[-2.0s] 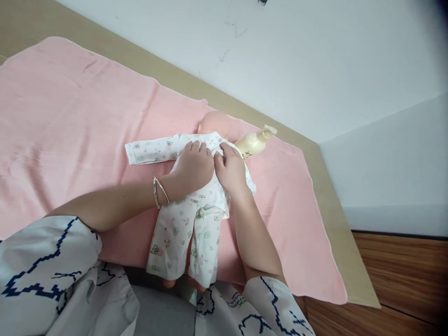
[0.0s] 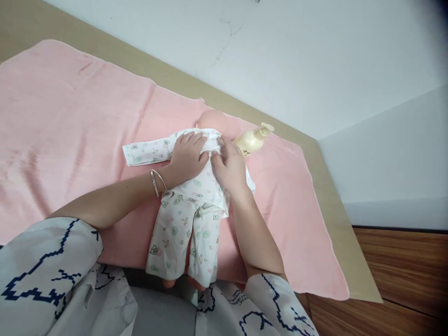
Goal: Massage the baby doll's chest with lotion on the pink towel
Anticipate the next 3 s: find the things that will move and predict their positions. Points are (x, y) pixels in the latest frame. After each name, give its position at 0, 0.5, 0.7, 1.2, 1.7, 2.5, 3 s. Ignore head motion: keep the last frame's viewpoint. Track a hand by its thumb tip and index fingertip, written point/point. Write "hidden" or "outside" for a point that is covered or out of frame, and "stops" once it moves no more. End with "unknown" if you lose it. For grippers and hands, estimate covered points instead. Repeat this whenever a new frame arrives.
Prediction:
left hand: (205, 151)/(208, 138) (206, 152)/(207, 148) (204, 152)/(205, 152) (202, 151)/(208, 142) (231, 153)/(228, 146) (250, 104)/(255, 118) (218, 117)/(228, 129)
right hand: (217, 152)/(218, 136) (216, 152)/(217, 136) (215, 153)/(211, 140) (212, 153)/(211, 141) (264, 141)/(269, 122) (252, 143)/(261, 121) (244, 140)/(255, 120)

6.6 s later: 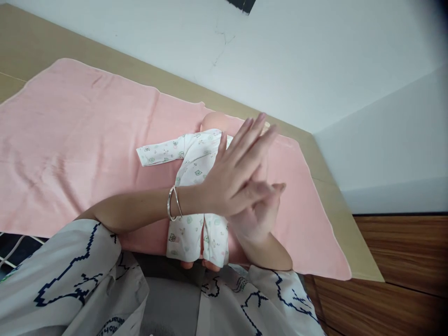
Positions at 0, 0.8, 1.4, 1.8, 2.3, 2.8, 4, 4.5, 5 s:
left hand: (276, 181)/(285, 125) (212, 142)/(213, 133) (212, 140)/(212, 133) (214, 141)/(214, 135) (215, 142)/(214, 130) (210, 148)/(212, 141) (216, 152)/(219, 143) (210, 144)/(210, 138) (210, 145)/(212, 139)
right hand: (267, 176)/(227, 140) (215, 151)/(218, 139) (212, 155)/(206, 143) (216, 151)/(217, 139) (217, 148)/(219, 138) (222, 146)/(221, 140) (219, 149)/(220, 135) (217, 150)/(216, 141) (217, 148)/(217, 137)

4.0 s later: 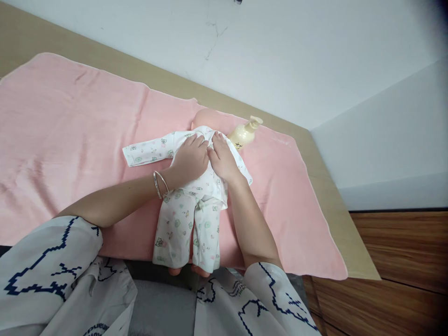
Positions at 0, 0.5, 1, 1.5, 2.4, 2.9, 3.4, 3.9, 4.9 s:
left hand: (205, 151)/(208, 142) (200, 143)/(200, 137) (199, 144)/(202, 137) (198, 153)/(201, 147) (197, 155)/(197, 155) (199, 143)/(202, 136) (198, 144)/(200, 141) (199, 157)/(200, 158) (204, 161)/(202, 151)
right hand: (209, 148)/(210, 133) (206, 149)/(206, 139) (207, 147)/(207, 136) (209, 147)/(207, 137) (211, 147)/(207, 148) (210, 148)/(208, 146) (212, 150)/(210, 158) (213, 149)/(209, 155) (214, 146)/(210, 144)

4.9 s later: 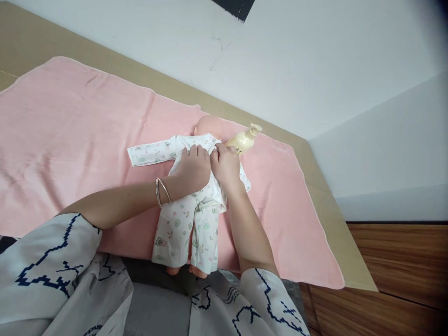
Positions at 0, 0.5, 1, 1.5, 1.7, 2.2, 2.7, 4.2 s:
left hand: (206, 163)/(204, 154) (201, 146)/(199, 138) (206, 160)/(207, 147) (202, 150)/(202, 140) (207, 160)/(207, 145) (202, 148)/(202, 140) (203, 165)/(205, 151) (202, 150)/(202, 137)
right hand: (216, 150)/(212, 148) (208, 154)/(207, 156) (213, 150)/(210, 147) (211, 152)/(209, 156) (214, 150)/(211, 152) (213, 152)/(211, 159) (213, 149)/(209, 156) (207, 151)/(207, 140)

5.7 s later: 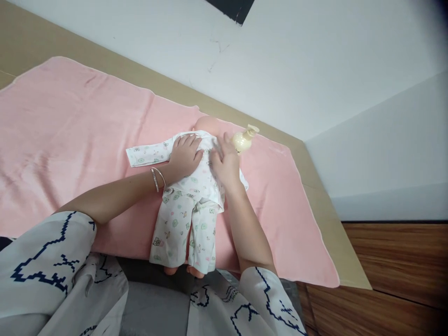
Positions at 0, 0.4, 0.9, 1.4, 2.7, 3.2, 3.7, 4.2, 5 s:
left hand: (200, 150)/(201, 139) (227, 133)/(235, 132) (232, 104)/(241, 110) (211, 123)/(220, 131) (237, 141)/(284, 143) (240, 157)/(248, 148) (201, 122)/(218, 121) (202, 148)/(209, 145) (200, 143)/(203, 141)
right hand: (213, 149)/(214, 136) (239, 141)/(261, 119) (243, 137)/(251, 124) (235, 139)/(238, 131) unknown

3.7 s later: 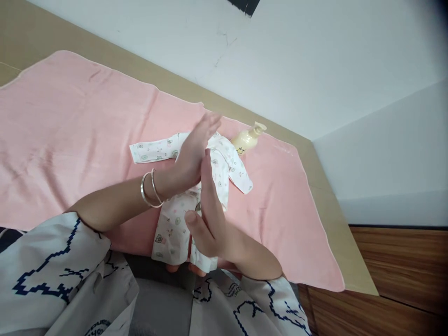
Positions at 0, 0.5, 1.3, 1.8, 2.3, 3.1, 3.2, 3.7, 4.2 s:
left hand: (207, 117)/(224, 117) (206, 145)/(214, 142) (205, 140)/(207, 137) (206, 142)/(208, 137) (207, 145)/(206, 135) (206, 152)/(205, 140) (207, 156)/(207, 144) (206, 148)/(203, 137) (206, 145)/(207, 133)
right hand: (188, 215)/(213, 156) (208, 160)/(205, 140) (207, 151)/(206, 137) (207, 151)/(207, 138) (210, 159)/(205, 146) (212, 150)/(212, 141) (212, 148)/(213, 138) (211, 153)/(212, 143) (210, 153)/(212, 142)

